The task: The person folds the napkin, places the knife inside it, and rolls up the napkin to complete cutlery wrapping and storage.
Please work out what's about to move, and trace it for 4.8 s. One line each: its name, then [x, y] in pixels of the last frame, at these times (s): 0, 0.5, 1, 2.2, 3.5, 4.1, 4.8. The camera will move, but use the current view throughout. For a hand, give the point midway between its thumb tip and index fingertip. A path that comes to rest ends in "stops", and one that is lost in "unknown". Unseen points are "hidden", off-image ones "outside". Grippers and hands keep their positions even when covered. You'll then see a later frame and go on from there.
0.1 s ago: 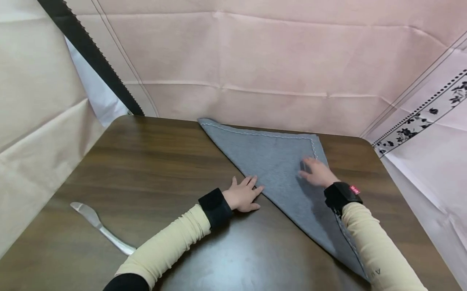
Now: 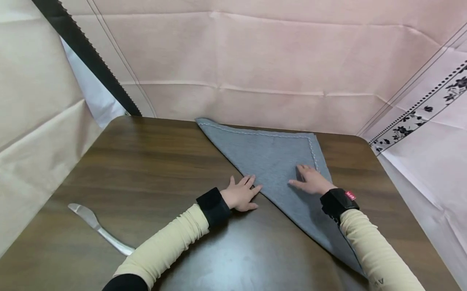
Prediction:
gray cloth napkin with white stitching: [278, 175] [278, 175] [279, 170] [276, 171] [252, 183] stops
right hand: [293, 172] [295, 183] [295, 185] [295, 189] [278, 186] [321, 210] [356, 229]

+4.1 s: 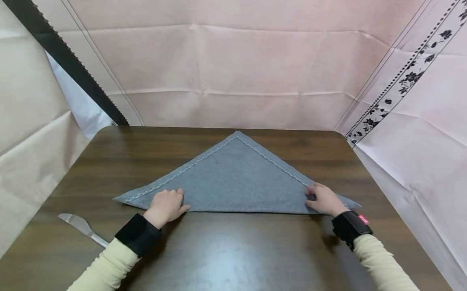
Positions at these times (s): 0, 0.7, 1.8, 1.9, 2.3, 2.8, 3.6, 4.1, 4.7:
silver table knife: [92, 234] [92, 234] [92, 234] [92, 234] [92, 234] [92, 233] [102, 236] [150, 210] [189, 192]
right hand: [303, 198] [335, 212] [335, 222] stops

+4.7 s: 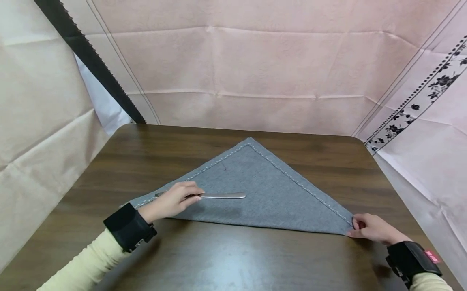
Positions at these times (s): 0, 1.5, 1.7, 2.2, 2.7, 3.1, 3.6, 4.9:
silver table knife: [201, 195] [246, 212] stops
left hand: [202, 198] [244, 214] [243, 213] [240, 212] [224, 211] [216, 211] [211, 210] [139, 194]
right hand: [350, 233] [350, 233] [350, 232] [350, 232] [333, 225] [278, 217] stops

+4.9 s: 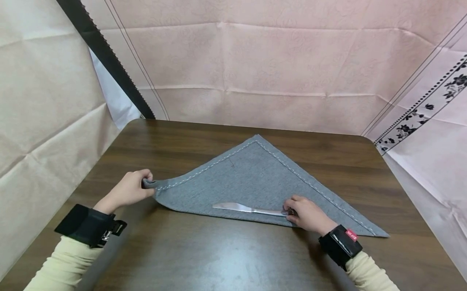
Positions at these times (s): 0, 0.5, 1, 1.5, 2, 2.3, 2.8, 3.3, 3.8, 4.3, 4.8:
left hand: [149, 187] [173, 176] [205, 174] [220, 178] [223, 183] [217, 190] [218, 199] [216, 212] [215, 213] [270, 224] [281, 232]
right hand: [284, 215] [284, 215] [280, 211] [217, 183] [225, 189] [242, 184] [276, 191] [295, 214] [293, 220] [294, 225] [344, 224]

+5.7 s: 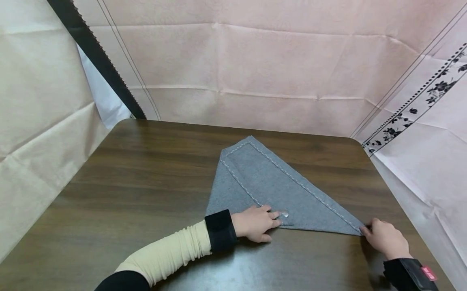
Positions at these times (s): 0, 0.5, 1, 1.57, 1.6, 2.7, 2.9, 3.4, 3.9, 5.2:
left hand: [275, 233] [276, 233] [309, 211] [304, 202] [302, 200] [222, 192] [212, 201] [202, 212] [216, 221] [221, 199]
right hand: [364, 231] [357, 218] [320, 201] [311, 202] [311, 203] [287, 218] [285, 219] [280, 226] [281, 227] [280, 208]

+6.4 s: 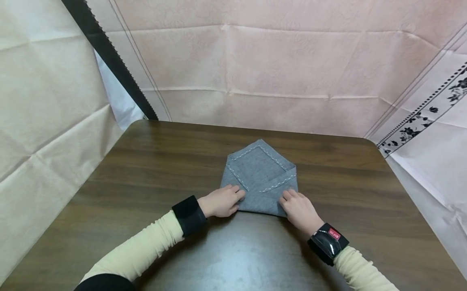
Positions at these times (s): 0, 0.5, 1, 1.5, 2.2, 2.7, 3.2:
left hand: [238, 204] [232, 202] [234, 202] [230, 199] [226, 189] [223, 196] [222, 197]
right hand: [285, 204] [287, 213] [289, 213] [290, 208] [293, 202] [293, 204] [296, 210]

